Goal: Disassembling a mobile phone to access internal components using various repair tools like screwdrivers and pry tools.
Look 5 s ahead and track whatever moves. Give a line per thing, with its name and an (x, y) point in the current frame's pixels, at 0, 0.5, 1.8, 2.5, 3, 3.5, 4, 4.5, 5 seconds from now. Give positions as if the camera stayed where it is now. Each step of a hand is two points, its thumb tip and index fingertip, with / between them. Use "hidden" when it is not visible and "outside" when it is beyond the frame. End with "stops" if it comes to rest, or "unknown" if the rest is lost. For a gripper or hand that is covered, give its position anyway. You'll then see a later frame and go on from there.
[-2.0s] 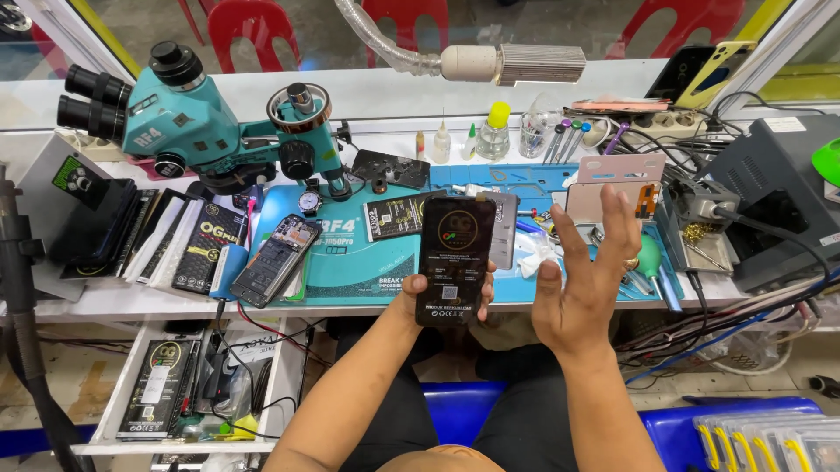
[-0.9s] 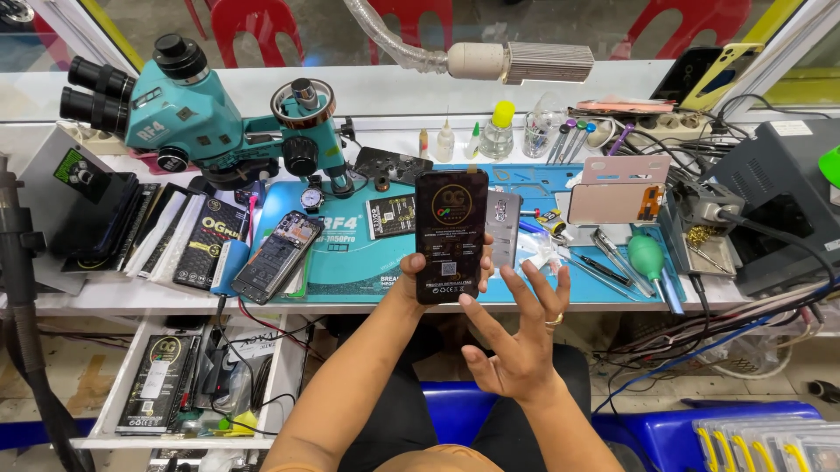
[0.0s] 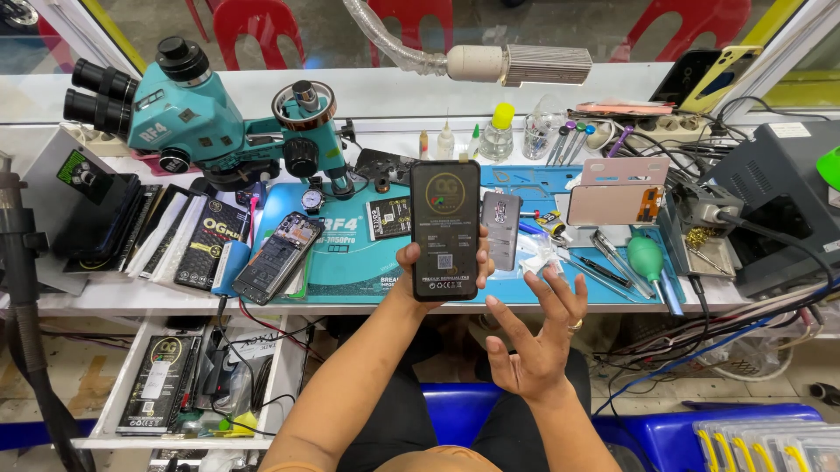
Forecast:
black phone with printed screen film: (445, 231) (446, 214) (454, 232) (455, 234) (458, 236) (460, 239) (455, 238) (447, 230) (442, 228)
left hand: (417, 248)/(485, 234) (419, 203)/(474, 201) (429, 257)/(486, 220) (430, 259)/(490, 226) (433, 261)/(494, 227) (425, 263)/(502, 231) (421, 256)/(496, 226) (420, 249)/(488, 227) (416, 245)/(482, 224)
right hand: (494, 341)/(487, 303) (497, 320)/(495, 294) (449, 338)/(442, 281) (447, 335)/(445, 276) (452, 330)/(455, 267) (449, 324)/(459, 253) (468, 324)/(481, 255) (477, 334)/(476, 280) (468, 341)/(465, 291)

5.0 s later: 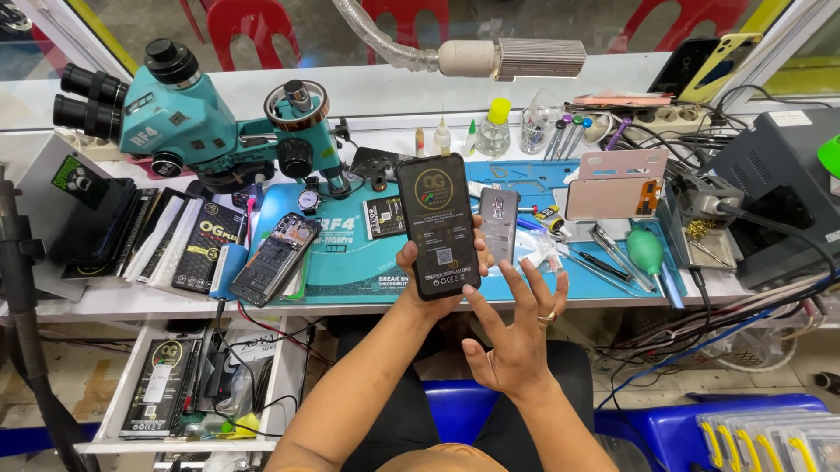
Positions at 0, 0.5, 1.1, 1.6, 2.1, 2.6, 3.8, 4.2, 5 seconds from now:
black phone with printed screen film: (438, 227) (441, 227) (443, 230) (464, 256) (452, 246) (446, 252) (429, 256) (345, 259) (418, 261)
black and gold screen protector package: (387, 216) (387, 216) (387, 216) (387, 216) (387, 216) (387, 216) (387, 216) (408, 215) (497, 288)
left hand: (411, 244)/(478, 222) (413, 245)/(480, 222) (416, 248)/(484, 226) (427, 272)/(502, 253) (417, 260)/(493, 240) (408, 264)/(485, 242) (422, 278)/(451, 246) (364, 287)/(348, 248) (415, 297)/(402, 250)
right hand: (466, 341)/(462, 291) (463, 337)/(462, 287) (456, 346)/(453, 291) (520, 283)/(524, 210) (466, 332)/(458, 278) (515, 292)/(493, 243) (490, 294)/(485, 251) (451, 248)/(439, 232) (504, 256)/(513, 239)

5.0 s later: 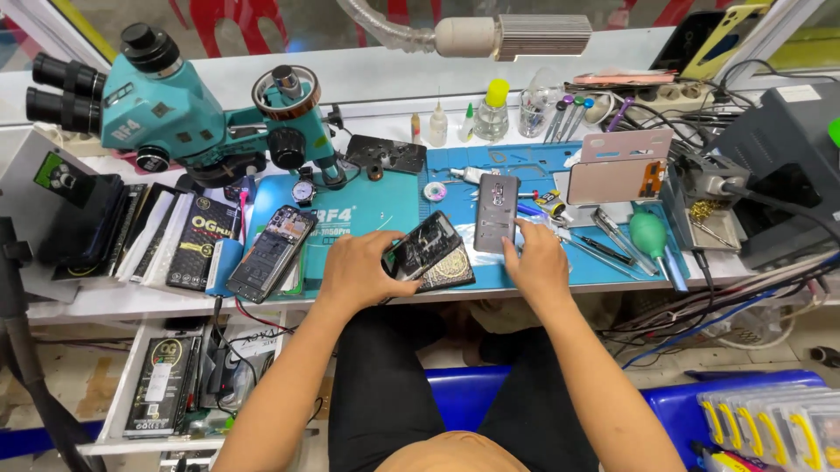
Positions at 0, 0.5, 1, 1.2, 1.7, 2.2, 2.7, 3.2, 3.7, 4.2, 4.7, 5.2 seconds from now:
black phone with printed screen film: (420, 249) (435, 266) (477, 257) (503, 262) (512, 258) (495, 243) (458, 222) (478, 219) (477, 225) (497, 233) (487, 248) (487, 259)
gray phone back cover: (496, 214) (498, 211) (515, 174) (486, 181) (403, 209) (396, 212) stops
left hand: (417, 286)/(402, 238) (419, 307)/(421, 253) (453, 290)/(463, 238) (478, 300)/(484, 246) (489, 312)/(476, 265) (486, 276)/(476, 229) (436, 219)/(477, 228) (482, 235)/(469, 236) (490, 248)/(475, 237) (501, 249)/(507, 251) (471, 247)/(488, 223) (477, 257)/(485, 238)
right hand: (506, 241)/(515, 224) (513, 222)/(524, 203) (539, 186)/(546, 162) (512, 188)/(517, 166) (424, 208)/(428, 196) (530, 190)/(531, 183) (527, 265)/(529, 257) (534, 279)/(540, 267) (493, 279)/(503, 251) (491, 279)/(515, 261) (523, 303)/(534, 287) (569, 228)/(580, 221)

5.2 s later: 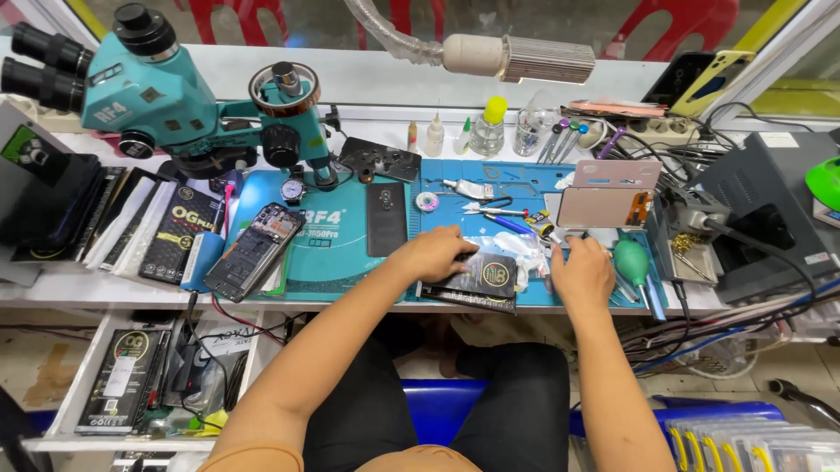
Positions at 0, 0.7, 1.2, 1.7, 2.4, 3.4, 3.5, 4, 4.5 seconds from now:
yellow glue tube: (542, 227) (565, 256) (538, 220) (521, 213) (541, 246) (545, 257) (538, 257) stops
left hand: (465, 270)/(474, 251) (456, 316)/(465, 260) (456, 314)/(460, 262) (456, 313)/(465, 256) (464, 310)/(472, 252) (448, 248)/(448, 243) (447, 247)/(441, 247) (479, 242)/(494, 257) (480, 297)/(471, 329)
right hand: (557, 248)/(567, 242) (583, 279)/(584, 279) (559, 223)/(555, 231) (548, 211)/(549, 218) (568, 242)/(574, 247) (556, 266)/(563, 264) (548, 273)/(557, 270) (425, 355)/(410, 333) (571, 270)/(574, 270)

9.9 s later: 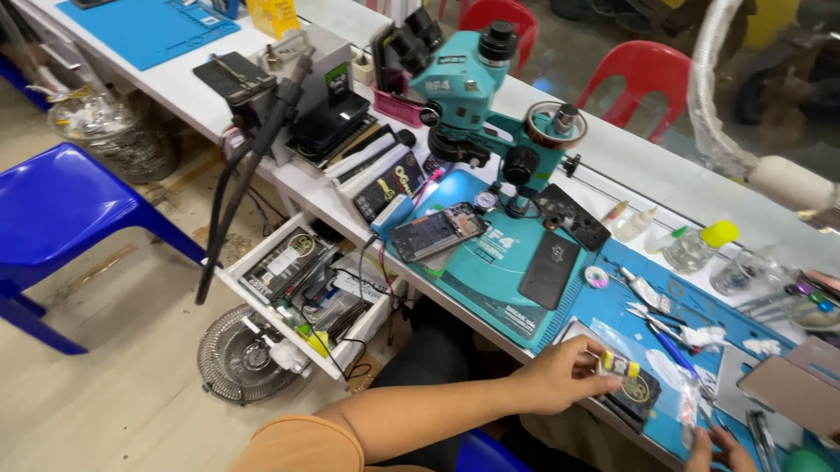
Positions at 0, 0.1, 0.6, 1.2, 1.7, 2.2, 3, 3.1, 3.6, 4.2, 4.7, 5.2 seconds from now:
black phone with printed screen film: (617, 378) (617, 378) (643, 377) (641, 377) (647, 373) (643, 370) (644, 375) (642, 376) (631, 373) (622, 366) stops
yellow glue tube: (617, 364) (641, 410) outside outside outside (674, 444) (680, 437) (673, 445) (643, 433) (661, 434) (634, 429) hidden
left hand: (618, 384)/(608, 361) (632, 425)/(631, 402) (610, 408)/(648, 375) (586, 378)/(639, 346) (595, 373)/(655, 340) (600, 373)/(654, 331) (611, 363)/(655, 323) (612, 360)/(655, 321) (616, 349)/(649, 316) (619, 331)/(639, 313) stops
right hand: (697, 424)/(714, 422) (687, 431)/(684, 418) outside/(697, 471) outside (703, 471)/(684, 470) (695, 443)/(676, 444) (704, 436)/(683, 435) (699, 446)/(680, 443) (669, 433)/(638, 420) (687, 436)/(655, 422) (658, 430)/(639, 425) (687, 396)/(702, 396)

